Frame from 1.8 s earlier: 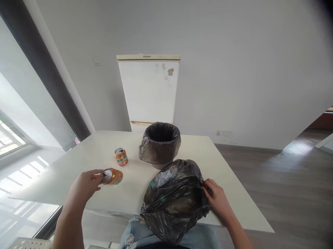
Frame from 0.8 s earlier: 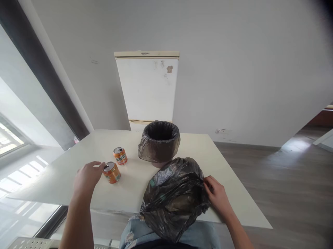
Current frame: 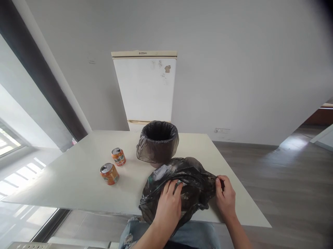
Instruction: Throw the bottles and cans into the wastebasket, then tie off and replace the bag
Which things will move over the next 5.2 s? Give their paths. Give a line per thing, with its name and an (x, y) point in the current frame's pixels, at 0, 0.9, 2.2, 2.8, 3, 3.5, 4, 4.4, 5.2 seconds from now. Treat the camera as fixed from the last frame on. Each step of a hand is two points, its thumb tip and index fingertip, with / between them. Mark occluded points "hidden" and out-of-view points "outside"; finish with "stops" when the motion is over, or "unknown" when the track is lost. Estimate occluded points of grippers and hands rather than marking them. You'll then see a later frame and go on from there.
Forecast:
clear plastic bottle with teal cap: hidden (171, 196) (59, 162) (97, 153) stops
loose black garbage bag: (181, 190) (183, 204) (181, 200) (180, 200) (180, 200) (180, 200) (180, 200) (180, 201) (183, 199)
left hand: (174, 198)/(182, 184) (166, 206)/(168, 188) (65, 158)/(45, 154) (97, 148)/(89, 144) (98, 148)/(90, 143) (99, 149)/(91, 143) (98, 150)/(89, 145) (93, 149)/(82, 145) (172, 197)/(177, 199)

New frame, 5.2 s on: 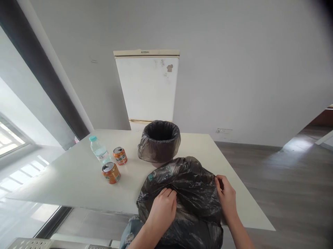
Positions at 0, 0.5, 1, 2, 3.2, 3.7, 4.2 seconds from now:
clear plastic bottle with teal cap: hidden hidden hidden hidden (146, 199) (95, 176) (71, 165)
loose black garbage bag: (184, 199) (180, 195) (181, 195) (179, 197) (203, 210) (207, 214) (207, 215)
left hand: (174, 197)/(179, 198) (159, 184)/(160, 173) (164, 181)/(164, 184) (151, 182)/(154, 177) (115, 179)/(115, 170) unknown
right hand: (215, 179)/(214, 180) (218, 178)/(217, 179) (223, 178)/(220, 180) (221, 178)/(219, 181) (222, 179)/(222, 183) stops

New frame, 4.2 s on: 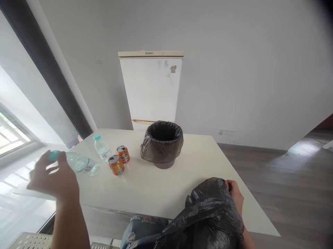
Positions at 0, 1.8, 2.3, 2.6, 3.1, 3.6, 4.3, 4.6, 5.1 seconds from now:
clear plastic bottle with teal cap: (77, 163) (93, 154) (95, 154) stops
loose black garbage bag: (209, 217) (209, 218) (209, 218) (209, 218) (211, 217) (181, 198) (189, 197) (187, 199) (193, 211)
left hand: (71, 152)/(55, 151) (105, 160)/(94, 161) (107, 162)/(94, 157) (101, 162)/(85, 159) outside/(186, 211) (147, 176)/(147, 174) (167, 246)/(175, 222) (195, 239)/(198, 239) (179, 216)/(174, 230)
right hand: (225, 181)/(224, 185) (223, 181)/(224, 185) (224, 181)/(224, 185) (223, 182)/(224, 185) (223, 181)/(223, 185) (234, 173)/(226, 165) (207, 179)/(211, 170) (207, 173)/(203, 165) (184, 179)/(181, 179)

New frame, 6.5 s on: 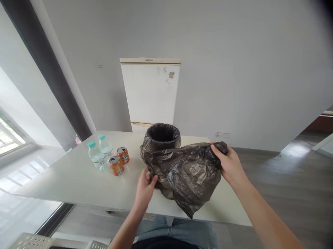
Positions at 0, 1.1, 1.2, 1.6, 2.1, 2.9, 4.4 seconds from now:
loose black garbage bag: (186, 174) (199, 190) (202, 189) (196, 192) (193, 186) (182, 184) (190, 185)
left hand: (158, 173)/(153, 168) (172, 185)/(168, 183) (171, 181)/(168, 180) (165, 176)/(163, 176) (163, 177)/(164, 183) (212, 215)/(201, 181) (186, 193)/(182, 173)
right hand: (212, 145)/(212, 146) (228, 176)/(233, 176) (231, 177)/(236, 177) (229, 179)/(234, 181) (224, 177)/(226, 174) (205, 175)/(203, 165) (208, 193)/(202, 171)

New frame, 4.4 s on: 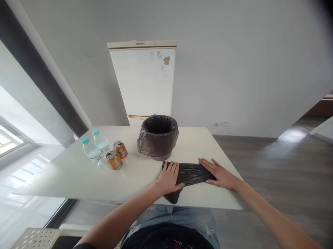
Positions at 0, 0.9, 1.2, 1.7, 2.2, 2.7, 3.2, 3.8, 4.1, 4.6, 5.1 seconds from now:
loose black garbage bag: (188, 175) (176, 175) (182, 174) (180, 175) (175, 176) (176, 176) (179, 174) (176, 174) (178, 174) (182, 175) (201, 174)
left hand: (184, 183)/(179, 164) (187, 180)/(185, 166) (173, 181)/(175, 167) (160, 179)/(162, 164) (200, 183)/(195, 166) (190, 180)/(186, 166) (163, 177)/(162, 164) (152, 174)/(152, 162) (151, 172)/(149, 160) (153, 173)/(151, 161) (173, 182)/(173, 166)
right hand: (205, 181)/(200, 161) (191, 183)/(187, 164) (196, 183)/(190, 165) (203, 181)/(197, 165) (202, 182)/(197, 166) unknown

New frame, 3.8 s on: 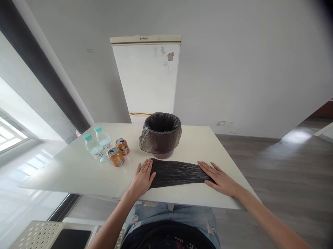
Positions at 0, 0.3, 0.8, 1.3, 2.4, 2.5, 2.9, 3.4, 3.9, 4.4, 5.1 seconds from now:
loose black garbage bag: (178, 173) (180, 173) (184, 174) (203, 174) (174, 178) (177, 178) (176, 178) (177, 178) (178, 181) (177, 172) (172, 170)
left hand: (154, 172)/(154, 160) (153, 170)/(152, 158) (155, 171)/(153, 159) (175, 180)/(175, 165) (165, 175)/(171, 161) (170, 180)/(177, 167) (171, 185)/(175, 170) (174, 196)/(175, 171) (163, 194)/(173, 190) (166, 163)/(168, 162) (164, 161)/(163, 159)
right hand: (205, 182)/(201, 164) (212, 169)/(210, 159) (217, 172)/(223, 175) (235, 163)/(238, 164) (178, 173)/(174, 158) (182, 172)/(177, 158) (179, 183)/(176, 167) (185, 183)/(180, 170) (190, 200)/(182, 191) (189, 168)/(186, 167) (174, 180)/(172, 164)

